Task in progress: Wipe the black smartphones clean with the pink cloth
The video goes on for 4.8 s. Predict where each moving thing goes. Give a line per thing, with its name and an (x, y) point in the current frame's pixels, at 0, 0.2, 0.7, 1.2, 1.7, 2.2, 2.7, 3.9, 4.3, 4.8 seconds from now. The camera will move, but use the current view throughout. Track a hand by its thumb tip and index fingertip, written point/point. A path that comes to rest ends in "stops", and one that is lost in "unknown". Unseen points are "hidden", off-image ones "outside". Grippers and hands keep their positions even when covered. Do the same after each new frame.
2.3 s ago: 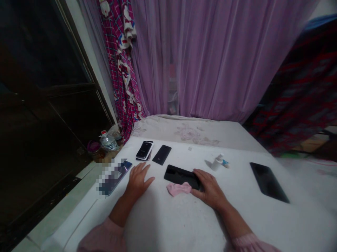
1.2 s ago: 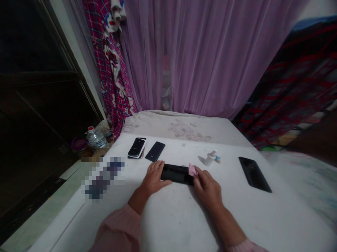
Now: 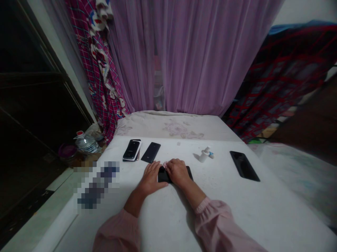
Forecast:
black smartphone with glossy green-gray back: (174, 174) (173, 176) (175, 175) (174, 174) (176, 174) (178, 177) (178, 175) (180, 181) stops
pink cloth: (165, 165) (169, 166) (187, 165) (192, 178) (187, 168) (178, 166) (165, 159) (183, 163) (185, 165) (165, 173)
left hand: (166, 184)/(163, 165) (166, 185)/(163, 167) (167, 184)/(163, 167) (167, 183)/(162, 166) (163, 175)/(161, 162) (177, 183)/(166, 165) (177, 183)/(167, 165) (178, 194)/(171, 174) (171, 191)/(163, 172) (168, 191)/(164, 173)
right hand: (166, 166)/(166, 166) (170, 166)/(170, 167) (188, 165)/(187, 167) (194, 180)/(192, 181) (189, 169)/(188, 173) (179, 165)/(179, 169) (167, 159)/(167, 160) (185, 163)/(186, 167) (187, 164)/(186, 167) (166, 174)/(167, 174)

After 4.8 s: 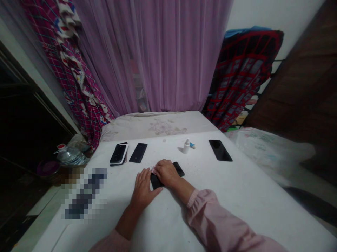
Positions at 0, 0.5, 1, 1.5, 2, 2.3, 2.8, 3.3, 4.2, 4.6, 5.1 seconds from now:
black smartphone with glossy green-gray back: (166, 175) (169, 172) (164, 164) (163, 165) (164, 166) (163, 166) (165, 165) (165, 166) (165, 166) (161, 168) (161, 168)
pink cloth: (154, 170) (185, 159) (177, 151) (158, 161) (172, 150) (167, 154) (158, 163) (173, 152) (172, 152) (176, 153) (178, 164)
left hand: (158, 186)/(152, 171) (160, 181)/(156, 172) (156, 172)/(157, 168) (157, 173)/(159, 170) (157, 174)/(159, 170) (157, 173)/(159, 169) (157, 174)/(160, 169) (157, 174)/(160, 164) (156, 172)/(161, 166) (146, 168)/(149, 164) (146, 167)/(149, 163)
right hand: (153, 170)/(155, 171) (185, 157)/(183, 159) (178, 153)/(175, 150) (160, 164)/(156, 160) (174, 153)/(171, 150) (170, 156)/(166, 152) (163, 166)/(158, 162) (174, 157)/(171, 152) (174, 157)/(171, 153) (176, 155)/(174, 153) (179, 164)/(177, 165)

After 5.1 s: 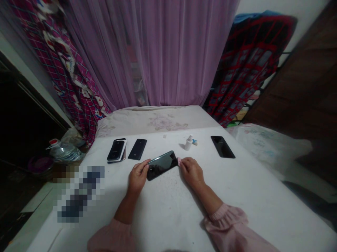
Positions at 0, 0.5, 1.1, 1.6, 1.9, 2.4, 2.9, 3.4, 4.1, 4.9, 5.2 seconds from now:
black smartphone with glossy green-gray back: (162, 165) (165, 165) (165, 166) (166, 167) (168, 169) stops
pink cloth: (180, 161) (177, 154) (175, 156) (177, 157) (179, 159) (175, 161) (172, 162) (168, 163) (169, 164) (172, 167) (173, 170)
left hand: (147, 165)/(149, 160) (151, 164)/(154, 161) (163, 177)/(156, 162) (160, 177)/(158, 162) stops
right hand: (181, 161)/(179, 162) (178, 157)/(175, 153) (176, 160)/(173, 153) (178, 156)/(176, 154) (180, 161)/(177, 158) (176, 162)/(174, 160) (174, 164)/(171, 162) (169, 165)/(166, 164) (170, 166)/(167, 165) (173, 169)/(170, 169) (175, 172)/(171, 171)

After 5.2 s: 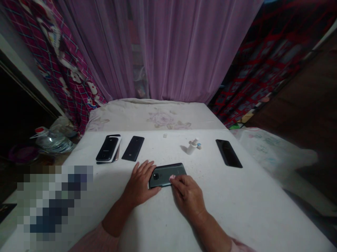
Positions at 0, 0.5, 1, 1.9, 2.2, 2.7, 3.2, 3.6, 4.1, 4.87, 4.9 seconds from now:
pink cloth: (172, 178) (171, 181) (186, 177) (161, 171) (157, 184) (151, 170) (148, 175) (149, 171) (156, 167) (156, 184) (155, 184)
right hand: (175, 182)/(170, 179) (174, 186)/(169, 183) (188, 181)/(183, 176) (162, 174)/(158, 174) (159, 187)/(153, 186) (152, 172)/(149, 172) (151, 180)/(146, 180) (150, 172)/(147, 173) (157, 167)/(154, 167) (158, 187)/(153, 187) (157, 187)/(151, 188)

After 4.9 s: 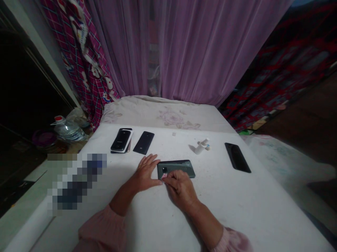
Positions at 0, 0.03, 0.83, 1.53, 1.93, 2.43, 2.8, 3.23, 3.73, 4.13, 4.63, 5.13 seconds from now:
pink cloth: (164, 176) (163, 176) (165, 170) (166, 172) (161, 164) (171, 169) (160, 164) (171, 161) (184, 161) (162, 163) (187, 162) (175, 166)
right hand: (166, 179)/(161, 180) (165, 180)/(160, 180) (168, 172)/(163, 173) (168, 175)/(163, 175) (163, 166)/(159, 166) (173, 171)/(168, 171) (162, 167)/(158, 167) (174, 162)/(170, 160) (186, 163)/(182, 160) (164, 166)/(160, 164) (190, 166)/(185, 162) (176, 171)/(171, 166)

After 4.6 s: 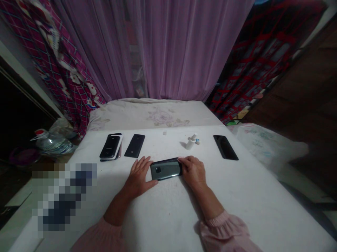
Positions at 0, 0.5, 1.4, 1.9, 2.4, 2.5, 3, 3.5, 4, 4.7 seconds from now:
pink cloth: (180, 160) (168, 165) (178, 171) (159, 175) (164, 177) (164, 177) (155, 178) (158, 177) (153, 164) (158, 158)
left hand: (155, 180)/(153, 163) (155, 180)/(153, 163) (154, 179)/(153, 162) (153, 180)/(153, 162) (148, 181)/(153, 162) (148, 180)/(153, 162) (145, 178)/(153, 162) (154, 181)/(153, 162) stops
right hand: (183, 163)/(178, 159) (169, 169)/(164, 166) (180, 175)/(175, 173) (160, 181)/(155, 180) (165, 181)/(160, 181) (165, 182)/(160, 181) (156, 183)/(152, 183) (160, 180)/(155, 181) (154, 166)/(150, 166) (160, 159)/(156, 159)

